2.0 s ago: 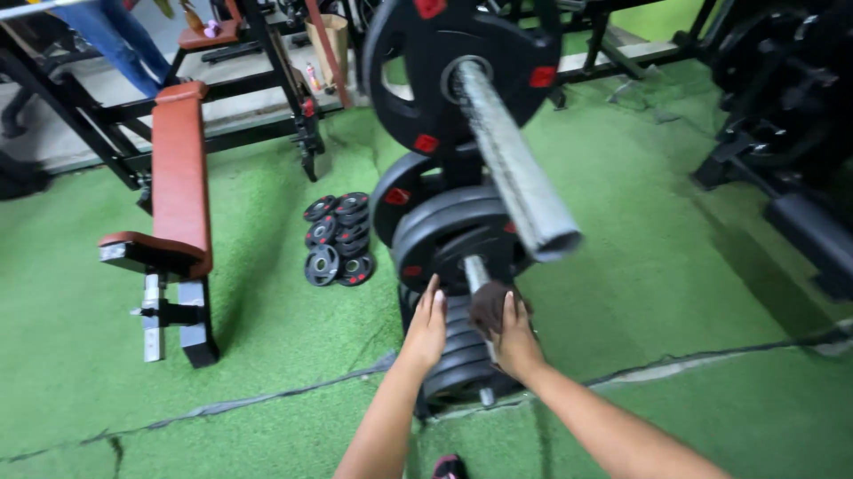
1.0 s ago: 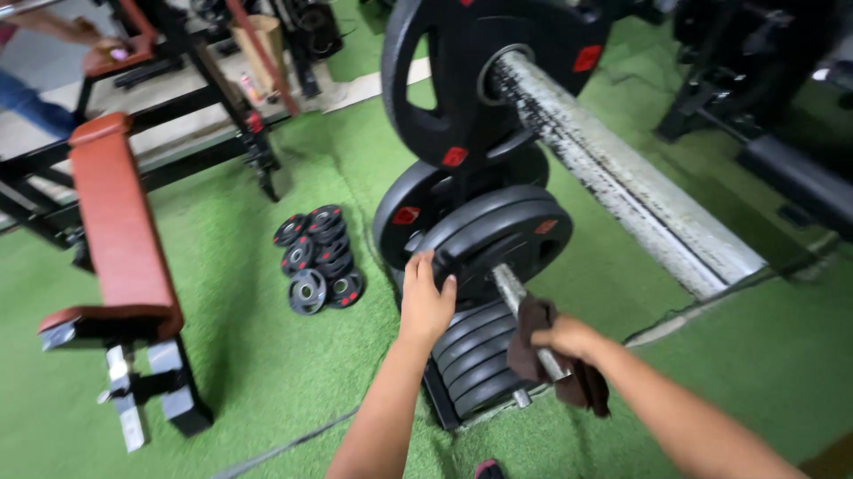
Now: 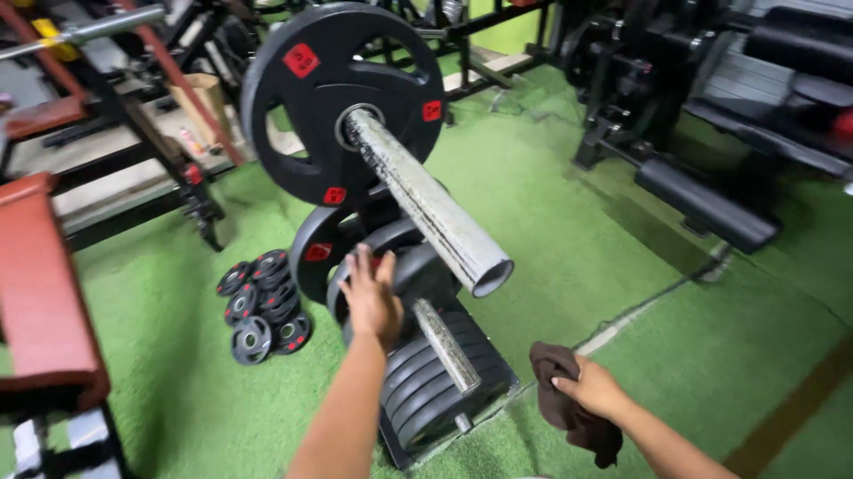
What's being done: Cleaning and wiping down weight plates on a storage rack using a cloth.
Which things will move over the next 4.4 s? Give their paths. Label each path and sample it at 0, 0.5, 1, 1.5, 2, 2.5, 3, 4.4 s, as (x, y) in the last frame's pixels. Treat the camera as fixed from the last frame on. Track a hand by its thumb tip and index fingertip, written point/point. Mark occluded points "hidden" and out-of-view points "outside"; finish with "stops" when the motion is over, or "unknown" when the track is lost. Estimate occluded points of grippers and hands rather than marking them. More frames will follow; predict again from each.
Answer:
brown cloth: (566, 397) (495, 259) (458, 311) (509, 327) (453, 320) (380, 312) (416, 283) (478, 320)
black weight plate with red labels: (408, 286) (444, 333) (447, 345) (447, 359) (427, 319) (425, 328) (416, 328) (421, 334)
left hand: (387, 298)/(388, 251) (414, 346)/(405, 318) (424, 365)/(408, 341) (411, 387)/(391, 360) (396, 340)/(378, 318) (388, 347)/(369, 325) (378, 367)/(348, 344) (381, 379)/(343, 363)
right hand: (555, 383)/(559, 360) (489, 280)/(489, 263) (469, 317)/(464, 290) (504, 315)/(505, 292) (451, 281)/(452, 256) (401, 317)/(391, 291) (424, 281)/(405, 271) (465, 283)/(462, 288)

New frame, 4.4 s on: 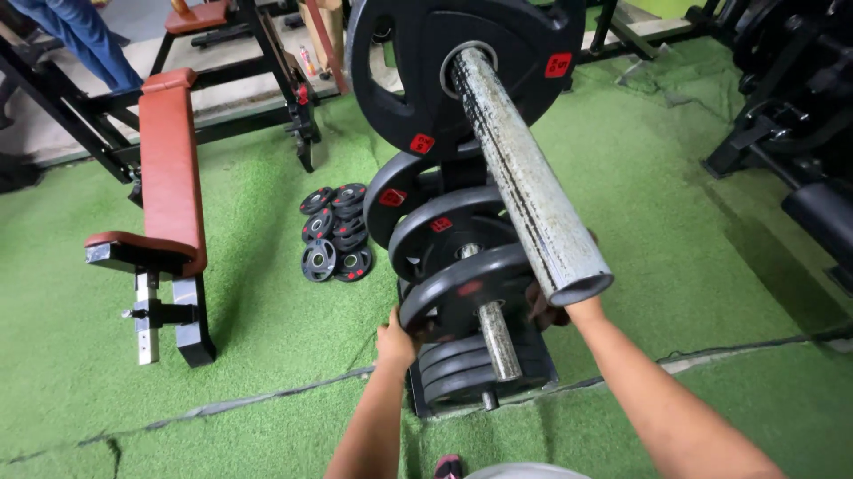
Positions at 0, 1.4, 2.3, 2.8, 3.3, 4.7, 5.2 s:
brown cloth: (544, 306) (523, 302) (550, 304) (484, 261) (551, 300) (521, 285) (518, 281)
black weight plate with red labels: (480, 301) (470, 307) (495, 283) (492, 293) (497, 282) stops
left hand: (429, 330)/(397, 304) (410, 347)/(391, 324) (464, 295)/(441, 273) (452, 259)/(449, 258) (484, 272)/(459, 257) (476, 273)/(452, 256) (468, 277)/(446, 268)
right hand: (541, 264)/(536, 267) (513, 260)/(505, 236) (567, 256)/(566, 242) (486, 285)/(485, 243) (554, 267)/(553, 253) (519, 296)/(510, 292) (524, 291)/(517, 283)

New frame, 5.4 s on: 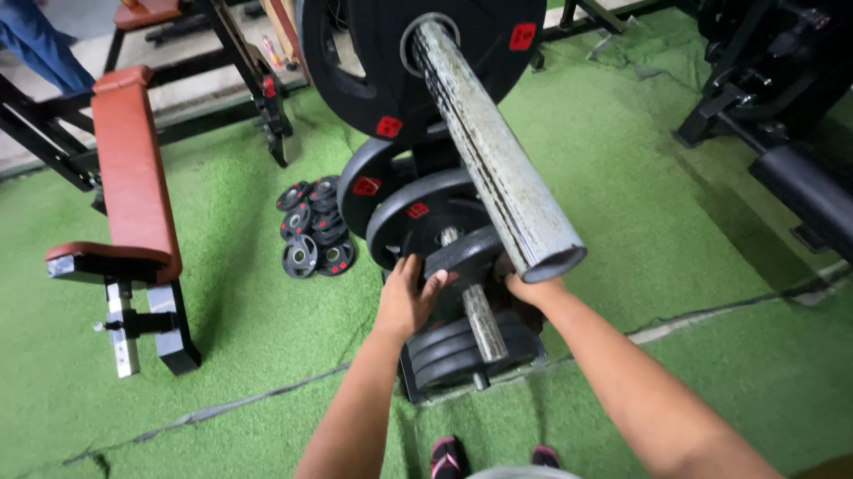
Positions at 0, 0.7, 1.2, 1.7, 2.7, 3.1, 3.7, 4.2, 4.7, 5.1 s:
brown cloth: (513, 286) (514, 266) (516, 292) (462, 265) (496, 283) (486, 290) (494, 266) (496, 266) (489, 271) (502, 282)
black weight plate with red labels: (473, 277) (470, 276) (466, 279) (461, 289) (468, 277) (467, 280) (460, 278) stops
left hand: (445, 275)/(423, 264) (440, 276)/(419, 261) (409, 299)/(401, 284) (436, 252)/(419, 225) (457, 265)/(424, 260) (457, 264)/(423, 258) (421, 282)/(402, 269) (416, 291)/(401, 280) (411, 299)/(396, 294) (406, 303)/(391, 294)
right hand: (507, 270)/(500, 264) (516, 261)/(517, 247) (514, 258)/(517, 230) (463, 289)/(467, 266) (499, 254)/(501, 241) (463, 289)/(465, 296) (487, 274)/(484, 274) (495, 273)/(500, 266) (488, 292)/(487, 291) (504, 265)/(497, 253)

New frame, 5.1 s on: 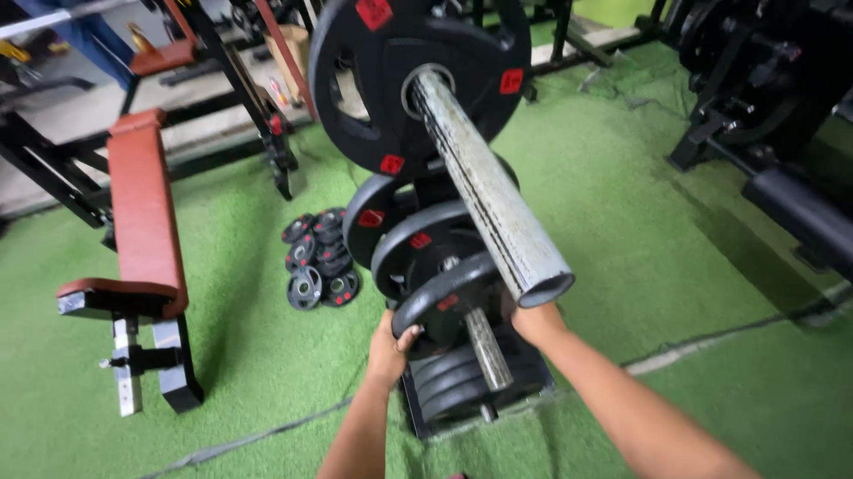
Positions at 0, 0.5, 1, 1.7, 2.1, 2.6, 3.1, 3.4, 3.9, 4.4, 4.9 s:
brown cloth: (509, 303) (537, 325) (546, 270) (534, 247) (475, 310) (474, 291) (471, 301) (488, 300) (555, 273) stops
black weight plate with red labels: (464, 306) (460, 309) (461, 308) (462, 303) (464, 298) (462, 293) (464, 300) (461, 299) (458, 301) (468, 297) (480, 295)
left hand: (416, 326)/(401, 318) (402, 334)/(386, 321) (472, 292)/(459, 262) (423, 325)/(395, 309) (440, 292)/(414, 279) (444, 291)/(421, 275) (441, 293)/(417, 278) (440, 295)/(418, 277) (466, 291)/(443, 257) (467, 292)/(446, 263) (472, 297)/(451, 267)
right hand: (510, 286)/(503, 275) (535, 307)/(528, 302) (486, 295)/(495, 260) (515, 266)/(520, 245) (475, 331)/(480, 293) (470, 302)/(476, 288) (475, 309)/(472, 304) (486, 311)/(484, 296) (493, 268)/(498, 250) (542, 250)/(538, 256) (495, 251)/(487, 259)

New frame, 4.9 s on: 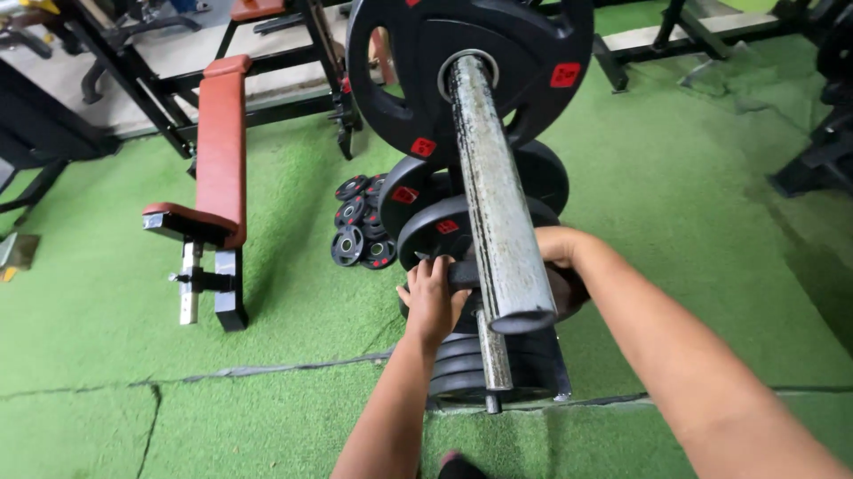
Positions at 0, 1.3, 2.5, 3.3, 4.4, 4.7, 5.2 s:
brown cloth: (565, 286) (533, 277) (522, 226) (481, 222) (576, 180) (478, 214) (540, 251)
black weight plate with red labels: (480, 293) (472, 309) (464, 307) stops
black weight plate with red labels: (476, 243) (476, 243) (454, 252) (457, 273) (462, 262) (468, 269) (464, 271)
left hand: (468, 293)/(453, 260) (398, 302)/(403, 297) (454, 219)/(406, 188) (474, 243)/(426, 215) (479, 238)/(431, 218) (485, 241)/(463, 215) (454, 220)/(441, 228)
right hand: (507, 252)/(499, 258) (530, 310)/(515, 307) (510, 223)/(509, 189) (466, 229)/(439, 217) (566, 182)/(556, 176) (483, 237)/(476, 205) (527, 238)/(514, 252)

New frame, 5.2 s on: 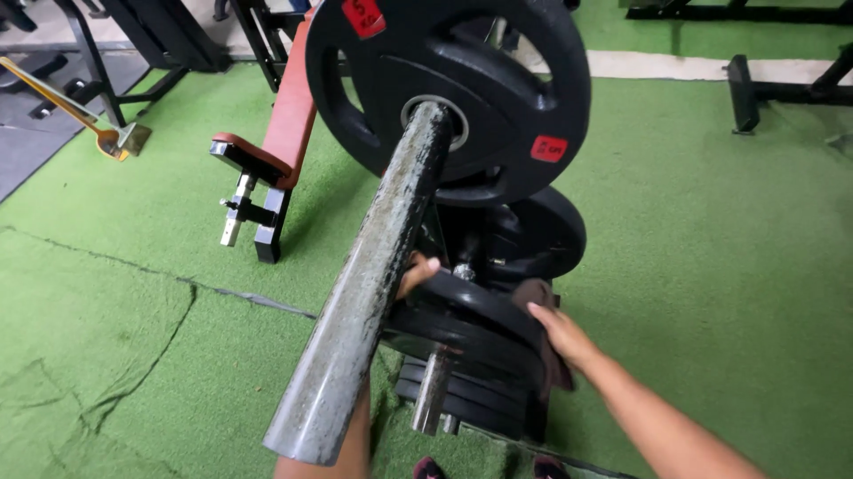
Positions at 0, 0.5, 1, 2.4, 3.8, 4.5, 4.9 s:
brown cloth: (544, 326) (538, 343) (468, 271) (482, 296) hidden hidden (560, 327)
black weight plate with red labels: (467, 309) (473, 322) (455, 315) (460, 310) (435, 301) (468, 302) (504, 317)
left hand: (443, 275)/(432, 275) (465, 271)/(449, 272) (426, 266)/(422, 266) (433, 273)/(429, 260) (387, 290)/(384, 294) (480, 277)/(473, 279) (451, 282)/(448, 280)
right hand: (532, 308)/(517, 314) (507, 314)/(495, 319) (472, 284)/(460, 303) (481, 298)/(457, 295) (443, 325)/(439, 299) (525, 281)/(521, 285) (559, 323)/(558, 320)

